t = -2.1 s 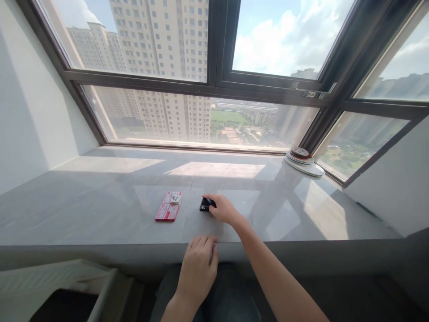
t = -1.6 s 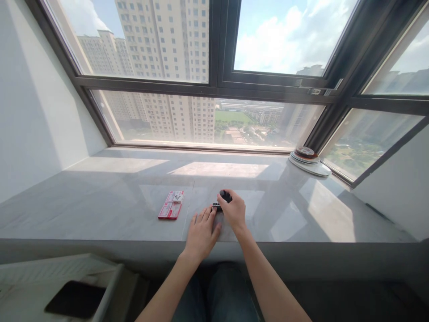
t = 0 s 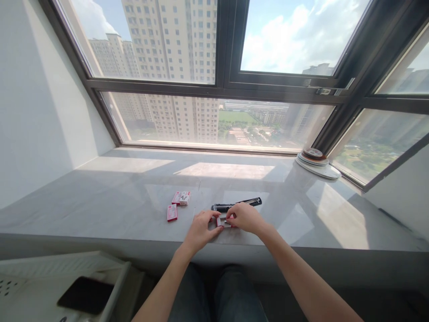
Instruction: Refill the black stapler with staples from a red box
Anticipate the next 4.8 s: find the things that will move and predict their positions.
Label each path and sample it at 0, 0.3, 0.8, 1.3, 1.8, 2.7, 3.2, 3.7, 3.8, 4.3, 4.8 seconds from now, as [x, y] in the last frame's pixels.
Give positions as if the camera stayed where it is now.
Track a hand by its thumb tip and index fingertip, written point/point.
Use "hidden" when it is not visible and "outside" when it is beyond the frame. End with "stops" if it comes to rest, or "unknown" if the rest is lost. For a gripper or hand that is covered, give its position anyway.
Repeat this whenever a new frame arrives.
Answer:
strip of metal staples: [225, 220] [224, 220] [222, 220] [224, 216] [237, 220] hidden hidden [238, 223] stops
left hand: [222, 228]/[222, 216] [221, 228]/[221, 216] [221, 228]/[221, 216] [221, 228]/[221, 215] [220, 221]/[220, 215] [229, 221]/[229, 219] [228, 220]/[227, 217] stops
right hand: [230, 221]/[230, 222] [228, 221]/[226, 221] [227, 221]/[226, 222] [229, 218]/[229, 219] [239, 224]/[238, 214] [238, 223]/[236, 221] [237, 225]/[236, 221] stops

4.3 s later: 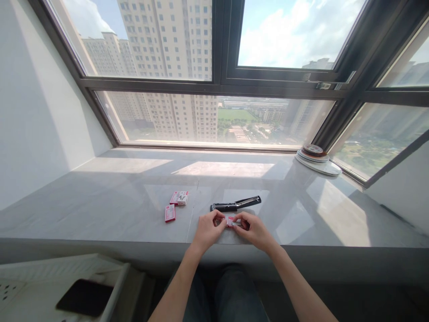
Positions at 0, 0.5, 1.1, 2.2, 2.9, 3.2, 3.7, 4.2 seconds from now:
red staple box: [232, 222] [231, 221] [231, 222] [234, 224] [232, 222] [230, 223] [235, 230] [235, 230]
strip of metal staples: [237, 224] [236, 224] [236, 224] [219, 211] hidden hidden hidden hidden
left hand: [227, 221]/[227, 220] [226, 218]/[225, 219] [218, 210]/[213, 204] [223, 217]/[219, 212] [219, 211]/[215, 217] [225, 217]/[222, 226] [222, 215]/[220, 209] [217, 214]/[219, 207]
right hand: [236, 227]/[236, 223] [234, 227]/[235, 223] [235, 227]/[235, 224] [222, 211]/[222, 209] [236, 227]/[237, 218] [232, 227]/[231, 219] [254, 198]/[252, 195] [231, 209]/[233, 206]

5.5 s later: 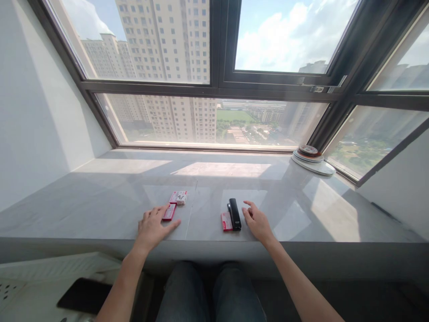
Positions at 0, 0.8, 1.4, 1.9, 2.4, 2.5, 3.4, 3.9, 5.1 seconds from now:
black stapler: [235, 214] [237, 213] [237, 214] [236, 213] [237, 213] [236, 213] [236, 213] [233, 213] [291, 208]
red staple box: [226, 222] [226, 222] [226, 222] [226, 222] [228, 224] [228, 225] [230, 228] [225, 228] [283, 219]
red staple box: [170, 212] [230, 219] [229, 220] [229, 220] [229, 221] [229, 222] [230, 225] [225, 225] [284, 216]
red staple box: [174, 198] [174, 198] [175, 206] [221, 215] [229, 216] [229, 217] [228, 216] [225, 217] [284, 211]
small white box: [182, 198] [182, 198] [182, 198] [182, 198] [182, 198] [182, 198] [182, 197] [224, 204] [278, 200]
left hand: [176, 219]/[168, 204] [236, 233]/[234, 211] [174, 211]/[174, 202] [224, 225]/[223, 205] [235, 231]/[233, 209] [236, 233]/[232, 207] [178, 192]/[177, 196] [222, 200]/[221, 209] [262, 198]/[261, 203]
right hand: [247, 209]/[245, 203] [244, 212]/[240, 204] [245, 212]/[243, 203] [244, 212]/[239, 207] [243, 212]/[237, 208] [243, 212]/[237, 208] [233, 232]/[244, 205] [227, 231]/[229, 211] [295, 224]/[300, 215]

